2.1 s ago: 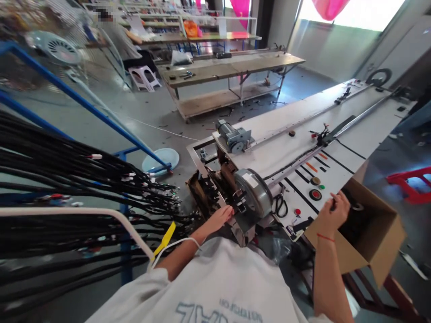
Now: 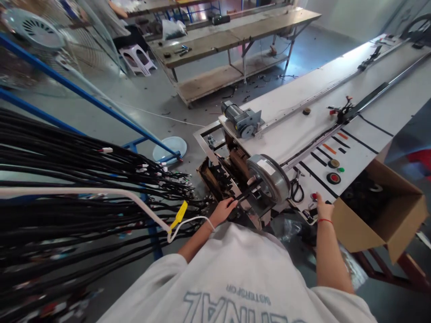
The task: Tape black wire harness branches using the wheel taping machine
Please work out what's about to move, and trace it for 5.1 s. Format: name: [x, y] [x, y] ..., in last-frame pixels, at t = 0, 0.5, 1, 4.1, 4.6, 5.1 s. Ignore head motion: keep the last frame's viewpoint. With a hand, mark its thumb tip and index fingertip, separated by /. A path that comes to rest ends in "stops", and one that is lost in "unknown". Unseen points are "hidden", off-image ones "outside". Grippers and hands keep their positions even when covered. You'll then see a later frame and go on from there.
black wire harness: [244, 195] [242, 195] [243, 194] hidden [300, 153] [300, 153]
left hand: [237, 201]/[234, 209] [238, 202]/[235, 209] [244, 200]/[241, 203] unknown

